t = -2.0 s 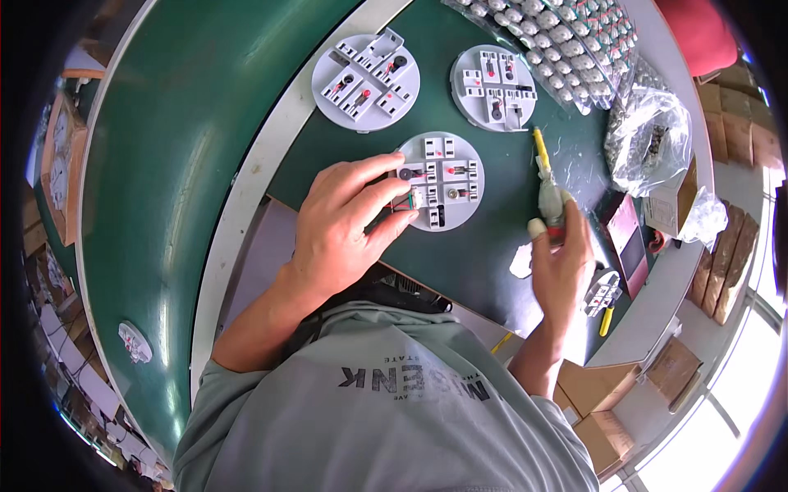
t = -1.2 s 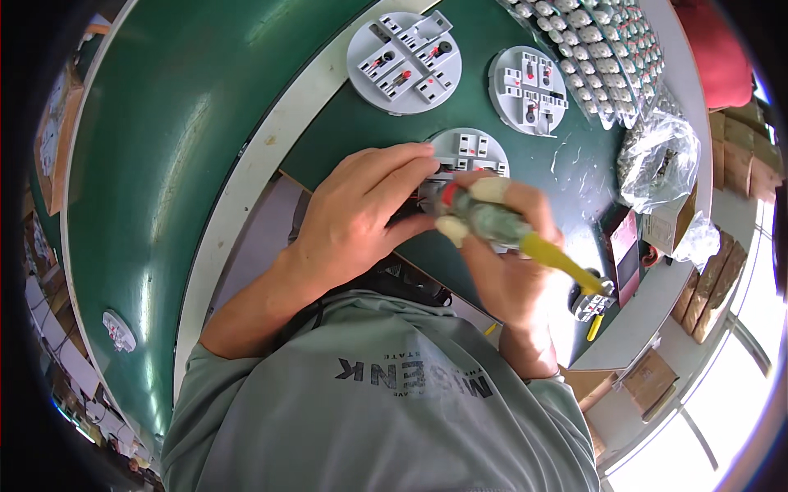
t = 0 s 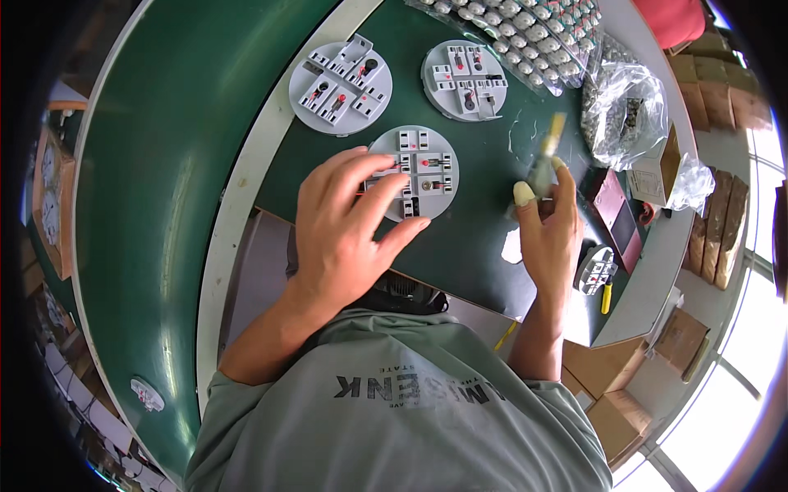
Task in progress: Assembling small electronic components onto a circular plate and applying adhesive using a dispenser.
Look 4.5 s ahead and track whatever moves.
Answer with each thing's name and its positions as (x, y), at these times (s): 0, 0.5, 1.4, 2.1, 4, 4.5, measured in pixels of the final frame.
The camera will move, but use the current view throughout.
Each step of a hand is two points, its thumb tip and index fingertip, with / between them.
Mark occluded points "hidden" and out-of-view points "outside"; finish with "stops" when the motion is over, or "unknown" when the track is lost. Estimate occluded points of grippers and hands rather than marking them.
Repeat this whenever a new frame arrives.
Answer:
round gray plastic socket plate: (412, 173) (414, 174) (417, 175) (420, 205) (411, 212) (201, 23)
left hand: (407, 222)/(403, 173) (415, 190)/(420, 181) (420, 191)/(414, 187) (385, 235)/(399, 192) (373, 182)/(374, 191) (228, 35)/(202, 15)
right hand: (521, 190)/(542, 172) (522, 186)/(546, 164) (408, 220)/(445, 136) (417, 261)/(454, 153) (636, 122)/(638, 121) (632, 109)/(632, 108)

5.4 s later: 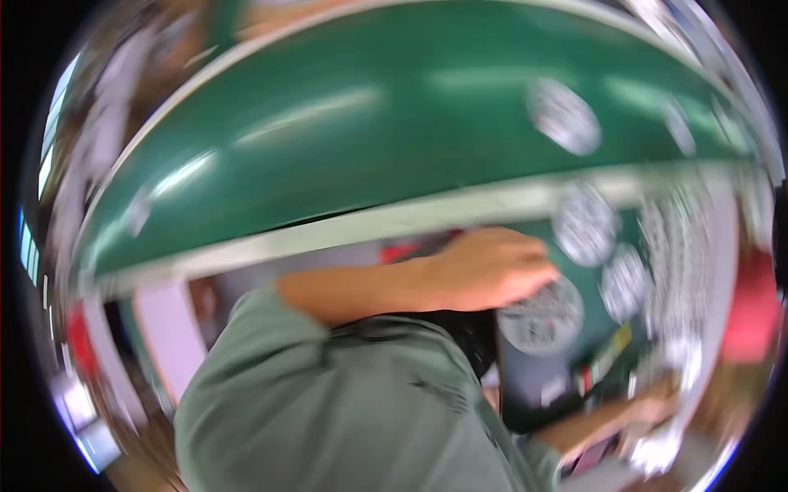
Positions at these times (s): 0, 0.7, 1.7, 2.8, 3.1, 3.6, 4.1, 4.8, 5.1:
tape-wrapped tool with yellow tip: (602, 362) (602, 362) (602, 362) (602, 362) (602, 362) (602, 362) (602, 362) (573, 343) (608, 362)
round gray plastic socket plate: (540, 314) (547, 318) (537, 307) (543, 309) (546, 308) (551, 310) (550, 308) (570, 307) (562, 304)
small metal motor with wires: hidden hidden hidden (563, 328) (554, 342) (492, 313) (513, 304) stops
left hand: (530, 281)/(542, 270) (533, 291)/(564, 286) (506, 330)/(548, 297) (503, 325)/(561, 284) (501, 323)/(567, 278) (509, 324)/(569, 277) (510, 325)/(568, 276) (533, 323)/(586, 281) (523, 323)/(580, 274)
right hand: (676, 379)/(672, 387) (531, 341)/(544, 338) (674, 317)/(681, 315) (584, 339)/(601, 325) (568, 345)/(586, 328) (531, 329)/(539, 314) (588, 359)/(614, 357) (543, 322)/(578, 314) (580, 348)/(612, 351)

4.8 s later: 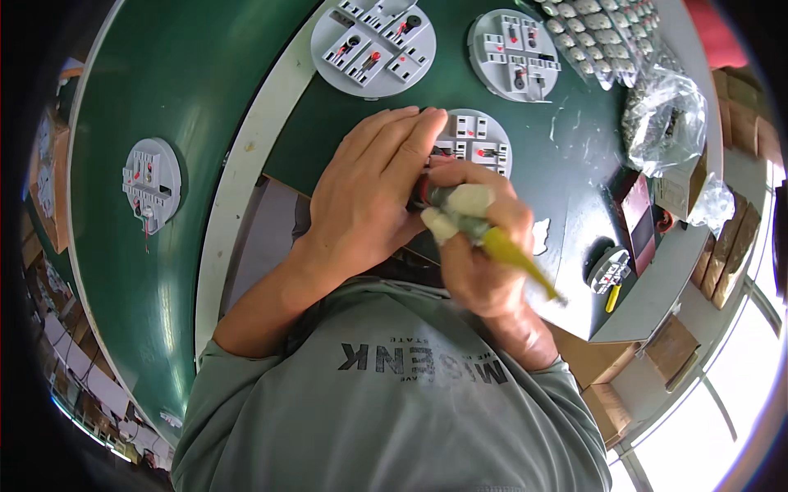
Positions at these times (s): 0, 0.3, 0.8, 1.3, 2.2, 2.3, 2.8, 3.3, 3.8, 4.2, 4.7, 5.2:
tape-wrapped tool with yellow tip: (480, 231) (560, 230) (524, 216) (556, 163) (576, 148) stops
round gray plastic socket plate: (461, 157) (443, 167) (458, 157) (476, 149) (489, 139) (487, 137) (472, 135) (465, 145) (459, 143) (457, 147) (451, 143) (456, 149)
left hand: (435, 206)/(445, 115) (422, 219)/(426, 117) (425, 207)/(441, 107) (451, 195)/(468, 100) (483, 163)/(497, 130) (466, 169)/(482, 113) (438, 180)/(480, 104) (450, 79)/(397, 132) (448, 78)/(391, 131) (441, 76)/(388, 131) (429, 65)/(404, 130) (435, 78)/(392, 128)
right hand: (428, 219)/(458, 185) (506, 220)/(561, 201) (475, 190)/(510, 175) (513, 164)/(551, 133) (658, 130)/(661, 123) (647, 120)/(650, 112) (656, 112)/(660, 113) (654, 115)/(657, 114) (663, 123)/(666, 122) (671, 128)/(675, 135) stops

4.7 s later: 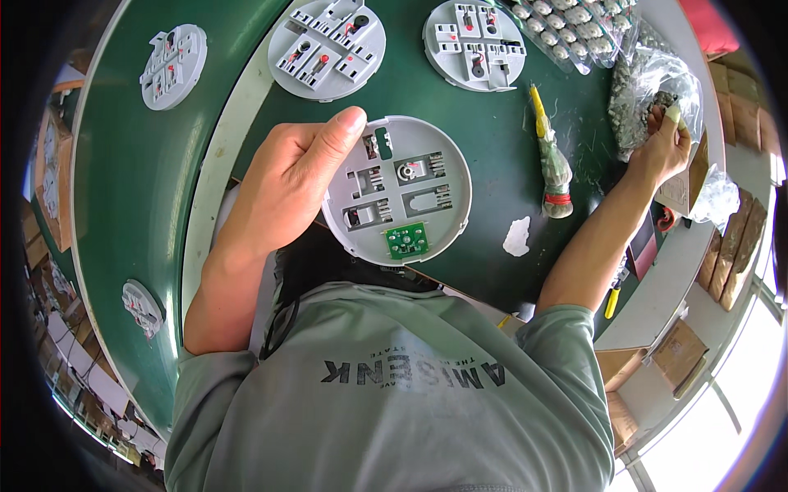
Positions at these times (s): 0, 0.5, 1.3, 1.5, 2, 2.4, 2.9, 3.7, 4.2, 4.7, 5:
round gray plastic socket plate: (398, 191) (405, 194) outside stops
round gray plastic socket plate: (172, 66) (172, 66) (172, 66) (189, 84) (367, 195) (458, 140) (454, 141) (443, 149) (434, 160) (441, 153) (445, 144)
small metal motor with wires: hidden hidden hidden hidden hidden hidden hidden hidden (506, 134) (451, 191) (417, 175)
left hand: (356, 112)/(350, 180) (369, 121)/(339, 179) (205, 16)/(177, 10) (167, 59)/(168, 58) (318, 157)/(322, 148) (420, 113)/(445, 100) (415, 122)/(441, 107) (437, 174)/(431, 121) (419, 200)/(417, 140) (404, 197)/(423, 106) (411, 190)/(424, 101)
right hand: (671, 109)/(673, 118) (668, 113)/(671, 121) (661, 99)/(658, 97) (660, 86)/(663, 89) (650, 142)/(656, 139) (490, 174)/(502, 163) (460, 174)/(468, 159) (601, 12)/(609, 1) (506, 140)/(514, 117) (473, 184)/(480, 168) (436, 191)/(434, 175)

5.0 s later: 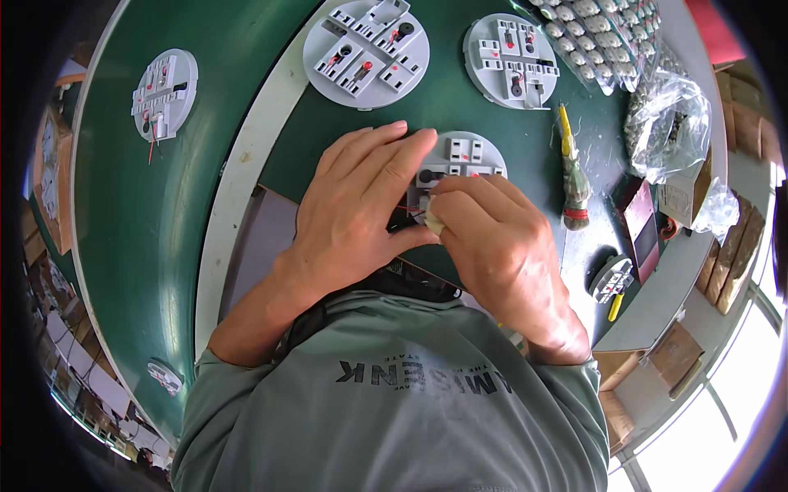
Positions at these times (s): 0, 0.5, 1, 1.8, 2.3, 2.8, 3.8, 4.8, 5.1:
tape-wrapped tool with yellow tip: (574, 175) (574, 175) (615, 177) (595, 202) (585, 168) (581, 146) stops
round gray plastic socket plate: (458, 180) (462, 160) (468, 158) (478, 136) (487, 132) (504, 125) (494, 121) (483, 103) (478, 107)
small metal motor with wires: (428, 210) (429, 197) (445, 161) (445, 161) (445, 161) hidden hidden hidden hidden
left hand: (423, 229)/(435, 134) (428, 199)/(442, 114) (428, 210)/(447, 113) (436, 193)/(460, 103) (440, 177)/(466, 94) (503, 153)/(511, 138) (459, 169)/(503, 98) (451, 38)/(470, 102) (445, 41)/(462, 104)
right hand: (449, 233)/(447, 217) (448, 211)/(437, 186) (593, 192)/(609, 171) (538, 191)/(588, 173) (540, 157)/(578, 132) (669, 160)/(671, 153) (666, 133)/(667, 135) stops

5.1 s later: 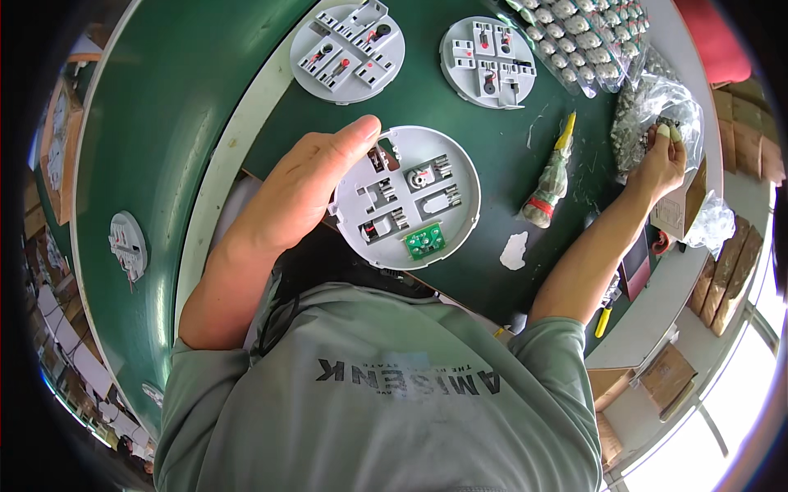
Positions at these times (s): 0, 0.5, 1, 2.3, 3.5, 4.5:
round gray plastic socket plate: (406, 198) (405, 197) (401, 187) outside stops
round gray plastic socket plate: hidden hidden hidden outside (431, 141) (429, 142)
left hand: (362, 110)/(398, 176) (366, 113)/(398, 180) (366, 102)/(402, 166) outside (383, 136)/(395, 121) (389, 136)/(403, 113)
right hand: (661, 127)/(667, 129) (661, 129)/(667, 130) (660, 128)/(666, 130) (667, 132)/(666, 133) (446, 169)/(455, 155) (598, 52)/(627, 39)

